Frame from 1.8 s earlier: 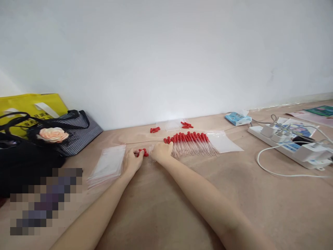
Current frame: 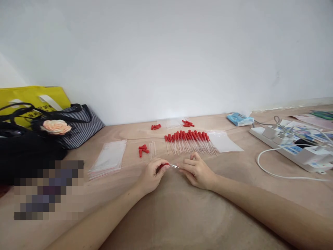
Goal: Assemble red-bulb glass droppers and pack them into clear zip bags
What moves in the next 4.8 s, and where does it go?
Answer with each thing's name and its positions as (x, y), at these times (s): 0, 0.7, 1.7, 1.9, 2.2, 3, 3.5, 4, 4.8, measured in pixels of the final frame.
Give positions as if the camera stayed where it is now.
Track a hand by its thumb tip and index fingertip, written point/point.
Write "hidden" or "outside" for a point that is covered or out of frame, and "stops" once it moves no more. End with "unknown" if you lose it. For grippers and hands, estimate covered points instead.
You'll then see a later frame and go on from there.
red rubber bulb: (164, 165) (167, 174) (166, 137) (166, 137) (163, 139) hidden hidden hidden hidden
red rubber bulb: hidden hidden hidden hidden hidden hidden (155, 147) (155, 144) (159, 171)
left hand: (169, 165)/(170, 168) (173, 175)/(173, 177) (137, 148)/(138, 146) (140, 147)/(142, 145) (147, 146)/(150, 144) (153, 147)/(154, 143) (157, 149)/(158, 146) (157, 144)/(157, 143) (162, 172)/(164, 170)
right hand: (183, 170)/(176, 168) (181, 171)/(178, 175) (168, 144)/(167, 141) (167, 145)/(168, 142) (155, 149)/(159, 150) (166, 153)/(167, 154) (185, 167)/(186, 168) (182, 169)/(184, 168) (186, 164)/(181, 164)

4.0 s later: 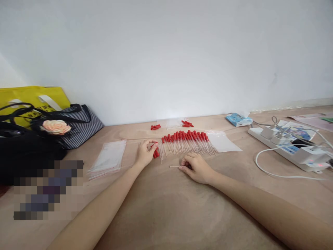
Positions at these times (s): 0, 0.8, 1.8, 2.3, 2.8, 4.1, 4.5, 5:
red rubber bulb: (155, 144) (159, 170) (163, 169) (165, 176) (166, 172) (165, 138) hidden hidden
clear glass dropper tube: (175, 167) (178, 162) (174, 169) (175, 173) (176, 171) hidden hidden hidden
red rubber bulb: (155, 155) (155, 155) (155, 155) (155, 155) (155, 155) (152, 155) (151, 154) (144, 150)
left hand: (156, 144)/(156, 143) (162, 172)/(163, 170) (168, 170)/(170, 173) (170, 176)/(171, 178) (171, 173)/(171, 174) (155, 157)/(156, 155) (156, 158)/(155, 157) (144, 153)/(146, 145)
right hand: (181, 168)/(184, 168) (185, 163)/(181, 164) (181, 172)/(176, 172) (182, 174)/(177, 176) (179, 172)/(177, 172) (167, 144)/(167, 142) (164, 147)/(165, 148) (165, 150)/(166, 152)

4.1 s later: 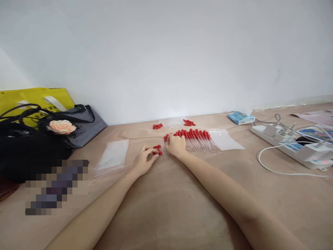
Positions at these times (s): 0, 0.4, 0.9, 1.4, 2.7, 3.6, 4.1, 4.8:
red rubber bulb: (155, 153) (154, 153) (147, 148) (165, 171) (167, 167) (170, 177) (169, 175) (174, 150)
clear glass dropper tube: hidden hidden hidden (183, 165) (178, 168) (179, 175) (179, 173) (184, 147)
left hand: (158, 155)/(159, 154) (159, 156)/(158, 155) (147, 152)/(148, 144) (171, 172)/(168, 173) (171, 169)/(172, 170) (176, 178)/(177, 178) (176, 177)/(177, 175) (159, 156)/(157, 152)
right hand: (169, 142)/(169, 141) (166, 145)/(167, 146) (168, 149)/(168, 150) (193, 168)/(195, 166) (184, 170)/(187, 173) (183, 174)/(185, 179) (182, 173)/(184, 179) (185, 150)/(185, 149)

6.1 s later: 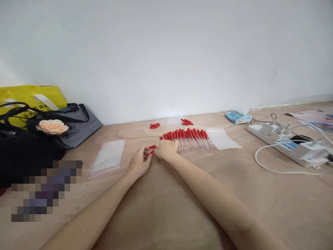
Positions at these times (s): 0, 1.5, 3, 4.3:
red rubber bulb: (151, 152) (164, 164) (167, 169) (168, 144)
clear glass dropper tube: hidden (174, 166) (177, 168) (174, 150)
left hand: (151, 154)/(151, 151) (167, 166)/(169, 166) (171, 172)/(172, 170) (150, 152)/(148, 146)
right hand: (157, 149)/(161, 149) (182, 169)/(178, 168) (182, 167)/(179, 170) (177, 152)/(174, 147)

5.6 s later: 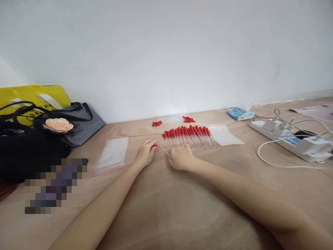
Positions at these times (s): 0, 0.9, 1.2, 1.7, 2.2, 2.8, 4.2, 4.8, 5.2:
red rubber bulb: (154, 147) (167, 159) (170, 158) (173, 160) (175, 167) (173, 164) (162, 136) stops
clear glass dropper tube: (167, 153) (184, 158) (183, 159) (182, 161) (182, 167) (181, 164) (164, 145) stops
left hand: (155, 146)/(158, 144) (170, 162)/(171, 156) (169, 160)/(172, 160) (176, 162)/(177, 164) (178, 167)/(179, 171) (178, 166)/(178, 167) (160, 145)/(158, 143) (152, 164)/(153, 155) (121, 157)/(116, 161)
right hand: (171, 157)/(173, 159) (192, 160)/(189, 160) (191, 161)/(189, 161) (190, 163)/(187, 164) (189, 166)/(188, 169) (186, 164)/(184, 165) (191, 164)/(187, 160) (194, 178)/(183, 162) (194, 177)/(184, 162)

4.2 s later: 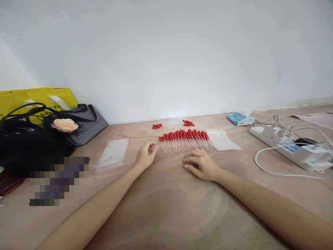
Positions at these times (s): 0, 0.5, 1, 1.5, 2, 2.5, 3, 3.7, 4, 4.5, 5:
clear zip bag: (112, 154) (112, 154) (113, 153) (141, 154) (145, 171) (154, 175) (160, 174) (172, 176) stops
left hand: (157, 148)/(157, 145) (149, 166)/(150, 157) (120, 158)/(115, 161) (139, 159)/(135, 164) (146, 179)/(151, 164) (148, 193)/(160, 168) (176, 193)/(177, 169) (167, 193)/(170, 163) (167, 190)/(171, 165) unknown
right hand: (186, 167)/(183, 163) (188, 182)/(178, 165) (188, 180)/(180, 165) (188, 179)/(180, 165) unknown

